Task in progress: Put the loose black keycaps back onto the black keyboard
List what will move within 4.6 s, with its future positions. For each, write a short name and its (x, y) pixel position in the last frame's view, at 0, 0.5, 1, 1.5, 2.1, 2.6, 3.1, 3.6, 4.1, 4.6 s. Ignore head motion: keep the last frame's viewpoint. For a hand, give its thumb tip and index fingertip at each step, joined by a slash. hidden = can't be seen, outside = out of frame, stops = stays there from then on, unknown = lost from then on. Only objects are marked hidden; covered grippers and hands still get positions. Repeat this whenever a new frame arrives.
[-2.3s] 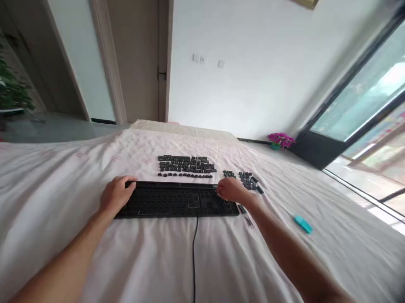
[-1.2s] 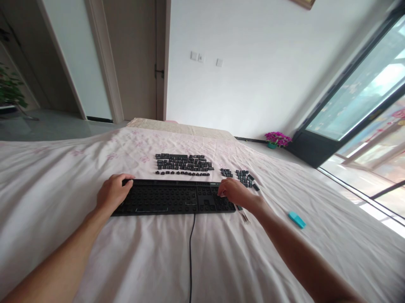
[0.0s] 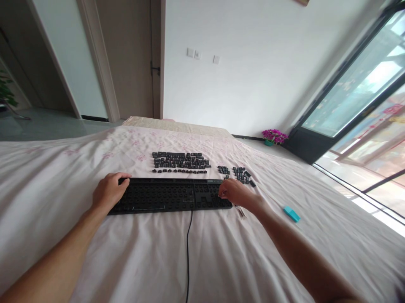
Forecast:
small pink cleaning wipe: (221, 195) (220, 200) (222, 199) (211, 204) (224, 204) (213, 190) (214, 186) (218, 184) (207, 192) (179, 194)
left hand: (128, 179)/(129, 178) (128, 179)/(129, 178) (127, 179)/(129, 178) (127, 179)/(129, 178) (127, 179)/(129, 178) (127, 179)/(129, 178) (127, 179)/(129, 178) (128, 179)/(130, 177) (146, 179)/(150, 175) (175, 186)/(172, 189)
right hand: (225, 195)/(220, 197) (228, 199)/(220, 203) (227, 199)/(222, 202) (214, 203)/(208, 207) (229, 202)/(223, 206) (216, 191)/(216, 195) (217, 186)/(216, 189) (222, 186)/(221, 190) (207, 189)/(205, 191) (177, 189)/(179, 187)

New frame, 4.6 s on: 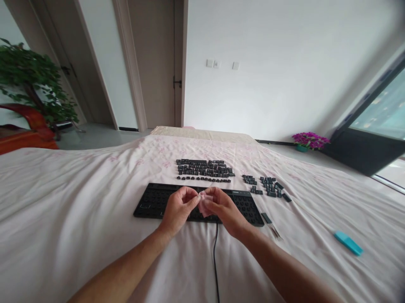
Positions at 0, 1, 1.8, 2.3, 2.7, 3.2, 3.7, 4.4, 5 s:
small pink cleaning wipe: (205, 205) (198, 200) (204, 207) (203, 188) (203, 183) (206, 184) (230, 189) (197, 186) (161, 189)
left hand: (201, 197)/(198, 199) (160, 184)/(161, 184) (160, 184)/(161, 184) (160, 184)/(161, 185) (160, 183)/(161, 184) (160, 184)/(161, 184) (160, 184)/(161, 184) (157, 183)/(161, 182) (153, 182)/(158, 180)
right hand: (203, 199)/(204, 197) (201, 201)/(200, 206) (208, 208)/(209, 215) (206, 186)/(203, 188) (204, 182)/(201, 184) (208, 183)/(205, 184) (234, 189)/(230, 191) (197, 186)/(193, 189) (161, 188)/(159, 189)

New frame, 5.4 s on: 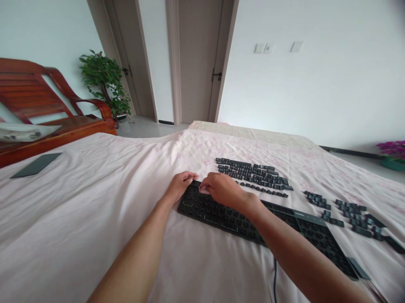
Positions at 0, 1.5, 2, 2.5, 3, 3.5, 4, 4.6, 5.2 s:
small pink cleaning wipe: (204, 189) (226, 200) (200, 204) (198, 202) (182, 202) (219, 218) (232, 222) (260, 222) (262, 235)
right hand: (204, 189)/(202, 189) (231, 199)/(225, 202) (203, 202)/(201, 206) (203, 200)/(197, 204) (187, 201)/(180, 203) (226, 216)/(218, 222) (238, 219)/(229, 222) (268, 223)/(258, 225) (265, 231)/(257, 233)

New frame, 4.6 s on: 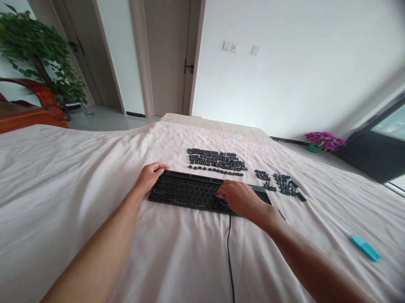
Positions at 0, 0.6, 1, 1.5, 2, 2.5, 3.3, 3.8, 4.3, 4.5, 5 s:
small pink cleaning wipe: (220, 195) (221, 204) (223, 203) (234, 203) (237, 201) (243, 204) (230, 202) (216, 206) (226, 204) (222, 207) (221, 207)
left hand: (164, 171)/(168, 168) (164, 171)/(168, 169) (165, 171)/(168, 169) (165, 171)/(168, 169) (165, 171)/(168, 169) (165, 171)/(168, 168) (182, 168)/(183, 166) (216, 195)/(215, 191) (200, 178)/(201, 179) (176, 167)/(178, 166) (174, 169)/(176, 168)
right hand: (226, 195)/(219, 198) (223, 201)/(218, 204) (226, 201)/(220, 204) (236, 203)/(232, 208) (242, 202)/(236, 205) (248, 204)/(243, 208) (232, 200)/(233, 199) (217, 199)/(218, 194) (224, 201)/(222, 201) (222, 207)/(218, 204) (221, 208)/(215, 205)

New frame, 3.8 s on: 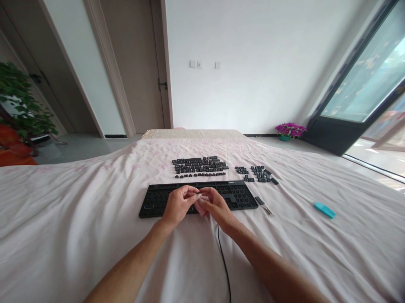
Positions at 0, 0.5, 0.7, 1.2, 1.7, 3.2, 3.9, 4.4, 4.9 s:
small pink cleaning wipe: (201, 205) (210, 201) (207, 205) (206, 206) (206, 207) hidden (235, 186) (240, 186) (245, 189)
left hand: (200, 196)/(199, 193) (183, 184)/(185, 185) (161, 179)/(163, 178) (160, 182)/(162, 180) (160, 183)/(162, 181) (160, 184)/(161, 184) stops
right hand: (200, 198)/(202, 194) (208, 199)/(206, 200) (207, 204)/(203, 204) stops

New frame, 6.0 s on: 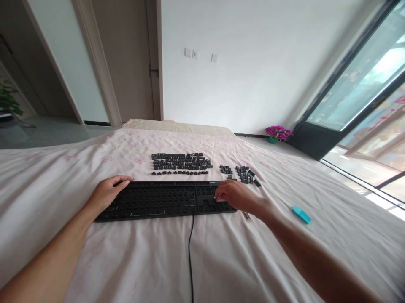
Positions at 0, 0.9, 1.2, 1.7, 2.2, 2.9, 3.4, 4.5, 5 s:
small pink cleaning wipe: (218, 198) (225, 203) (230, 208) (216, 197) (181, 193) (175, 192) (175, 196) (177, 199) (203, 181)
left hand: (129, 182)/(132, 181) (129, 182)/(132, 181) (129, 183)/(131, 181) (129, 180)/(133, 178) (175, 195)/(177, 191) (172, 193)/(169, 189) (172, 194)/(171, 194) (172, 197)/(173, 199) (141, 177)/(145, 174)
right hand: (222, 198)/(218, 201) (229, 201)/(225, 207) (234, 206)/(230, 213) (218, 197)/(217, 202) (182, 190)/(187, 192) (175, 192)/(179, 194) (175, 193)/(175, 192) (171, 199)/(174, 200) (202, 182)/(200, 183)

